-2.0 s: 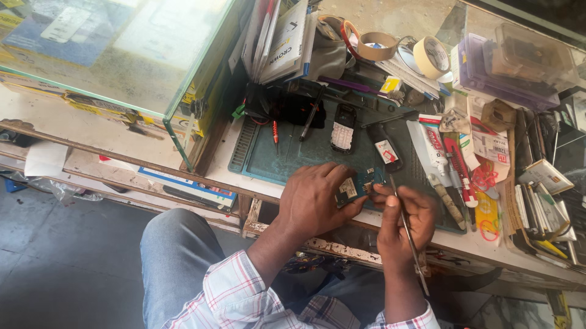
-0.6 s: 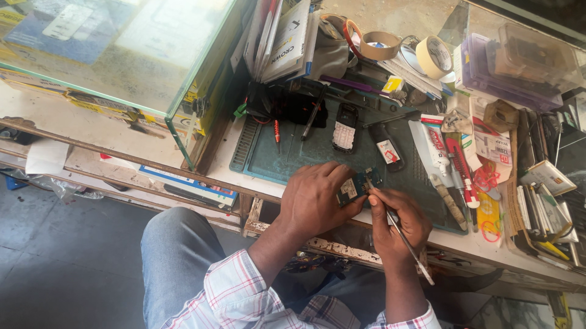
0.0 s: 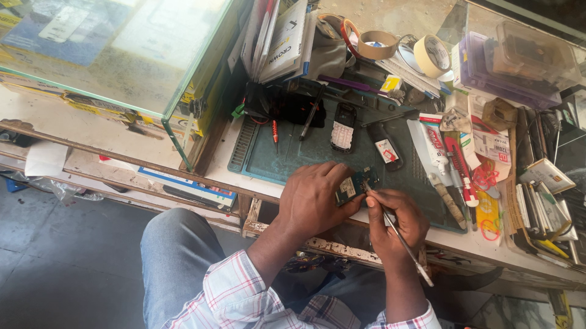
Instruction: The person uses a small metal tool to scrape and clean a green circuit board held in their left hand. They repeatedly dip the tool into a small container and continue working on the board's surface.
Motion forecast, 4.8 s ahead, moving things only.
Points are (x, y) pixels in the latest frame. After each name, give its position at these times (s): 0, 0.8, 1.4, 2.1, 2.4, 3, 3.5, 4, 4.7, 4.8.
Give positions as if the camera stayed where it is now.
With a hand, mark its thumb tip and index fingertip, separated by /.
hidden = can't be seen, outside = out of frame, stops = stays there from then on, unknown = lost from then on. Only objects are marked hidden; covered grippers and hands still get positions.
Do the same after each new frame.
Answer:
green circuit board: (354, 186) (354, 186) (353, 185) (333, 159) (318, 153) (306, 146) (309, 149) (320, 157) (334, 169) (341, 157)
left hand: (359, 199)/(347, 177) (359, 198)/(347, 177) (361, 197)/(347, 175) (324, 166)/(331, 168) (297, 152)/(327, 158) (281, 147)/(318, 154) (289, 148)/(327, 148) (300, 150)/(337, 160) (330, 165)/(339, 163) (335, 167)/(342, 160)

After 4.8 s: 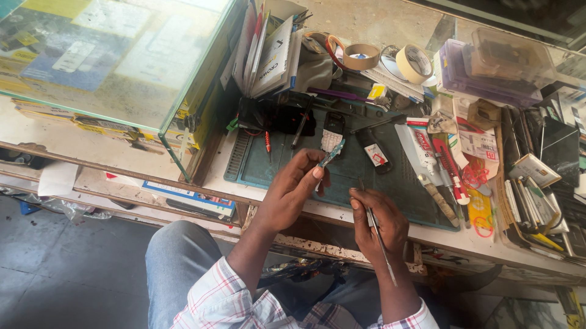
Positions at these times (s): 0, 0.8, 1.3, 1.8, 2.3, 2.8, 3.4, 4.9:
green circuit board: (327, 159) (353, 190) (351, 197) (348, 195) (349, 193) (351, 193) (348, 195) (323, 170)
thin metal scraping tool: (378, 231) (393, 226) (393, 227) (389, 225) (387, 223) (388, 224) (386, 224) (379, 229)
left hand: (321, 168)/(329, 162) (349, 199)/(347, 180) (351, 212)/(349, 183) (346, 212)/(348, 182) (344, 205)/(348, 182) (344, 205)/(351, 185) (349, 209)/(349, 181) (315, 169)/(336, 171)
right hand: (353, 200)/(354, 191) (366, 198)/(377, 182) (368, 200)/(376, 186) (369, 201)/(373, 182) (368, 199)/(370, 180) (357, 197)/(370, 182) (361, 195)/(369, 181) (359, 197)/(363, 185)

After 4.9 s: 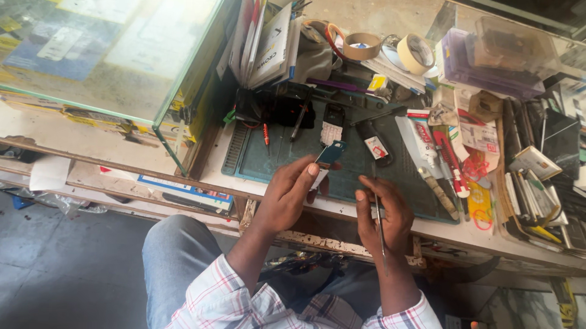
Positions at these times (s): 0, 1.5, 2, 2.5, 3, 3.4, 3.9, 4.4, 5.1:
green circuit board: (323, 164) (346, 181) (345, 183) (346, 185) (351, 191) (351, 191) (349, 191) stops
thin metal scraping tool: (380, 224) (383, 223) (383, 219) (382, 219) (392, 222) (400, 226) (393, 226) (387, 228) (391, 223)
left hand: (315, 163)/(336, 166) (344, 197)/(342, 167) (341, 196)/(339, 175) (341, 196)/(340, 178) (339, 200)/(349, 177) (334, 194)/(341, 184) (330, 192)/(335, 178) (327, 193)/(331, 176) (332, 196)/(332, 183)
right hand: (359, 192)/(363, 179) (364, 191)/(373, 181) (363, 189)/(372, 181) (362, 188)/(370, 179) (374, 189)/(377, 183) (380, 196)/(384, 190) (366, 199)/(376, 192) (357, 202)/(366, 195) (367, 193)/(373, 186)

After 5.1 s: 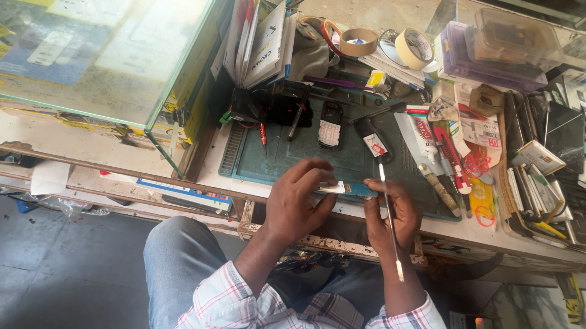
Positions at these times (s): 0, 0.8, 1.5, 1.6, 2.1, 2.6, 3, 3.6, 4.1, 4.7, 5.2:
green circuit board: (346, 188) (345, 183) (345, 180) (345, 180) (346, 181) (347, 181) (350, 183) (348, 183) (348, 182) (347, 186) (349, 175)
thin metal scraping tool: (391, 222) (389, 212) (382, 214) (382, 215) (383, 216) (384, 215) (388, 218) (388, 220) (387, 218) (389, 221) (485, 212)
left hand: (331, 196)/(331, 182) (341, 191)/(337, 162) (343, 199)/(333, 145) (339, 200)/(329, 139) (329, 195)/(317, 130) (337, 197)/(337, 153) (341, 199)/(336, 153) (344, 194)/(335, 162) (335, 198)/(337, 159) (341, 202)/(338, 163) (342, 192)/(341, 157)
right hand: (367, 192)/(372, 185) (358, 195)/(380, 167) (349, 199)/(367, 174) (349, 200)/(367, 174) (349, 199)/(368, 175) (352, 198)/(371, 172) (356, 199)/(374, 175) (364, 195)/(369, 179) (355, 200)/(370, 176) (355, 205)/(370, 179) (471, 169)/(459, 149)

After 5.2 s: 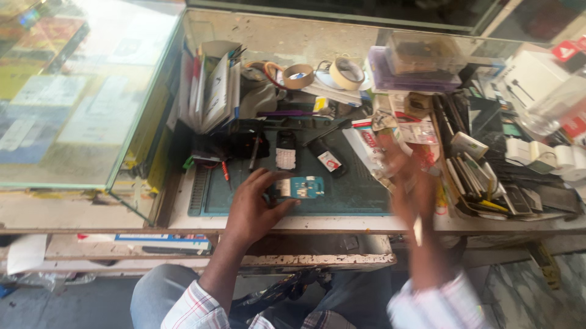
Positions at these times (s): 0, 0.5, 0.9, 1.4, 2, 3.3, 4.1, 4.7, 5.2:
thin metal scraping tool: (414, 196) (460, 157) (490, 131) (522, 104) (522, 120) hidden (378, 189) (407, 203) (405, 199)
small brownish plastic container: (418, 104) (418, 104) (418, 104) (418, 104) (418, 104) (410, 109) (363, 177) (356, 176) (356, 176)
left hand: (296, 204)/(290, 173) (297, 208)/(289, 181) (297, 208)/(289, 182) (297, 211)/(288, 185) (297, 212)/(287, 185) (294, 212)/(285, 186) (298, 207)/(288, 179) (293, 201)/(281, 177) (290, 199)/(281, 175)
right hand: (393, 163)/(384, 149) (440, 116)/(439, 110) (459, 102)/(463, 93) (505, 102)/(512, 95) (529, 108)/(538, 105) (395, 116)/(423, 103) (359, 196)/(373, 168) (410, 184)/(387, 176) (385, 180)/(387, 171)

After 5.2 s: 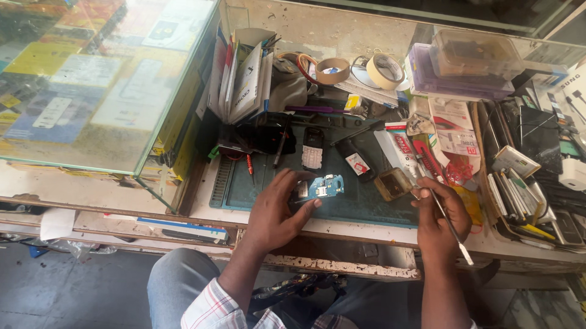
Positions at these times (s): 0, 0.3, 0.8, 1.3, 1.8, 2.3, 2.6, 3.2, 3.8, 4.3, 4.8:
thin metal scraping tool: (444, 214) (446, 213) (454, 204) (456, 206) (457, 207) (460, 204) (455, 188) (437, 186) (431, 187) (431, 184) (445, 192)
right hand: (424, 191)/(426, 181) (425, 190)/(425, 180) (428, 188)/(424, 182) (425, 188)/(421, 182) (422, 187)/(419, 183) (425, 186)/(422, 183) (416, 177)/(417, 179) (403, 178)/(406, 179) (399, 178)/(401, 176) (400, 176)/(401, 175) (428, 184)/(420, 184)

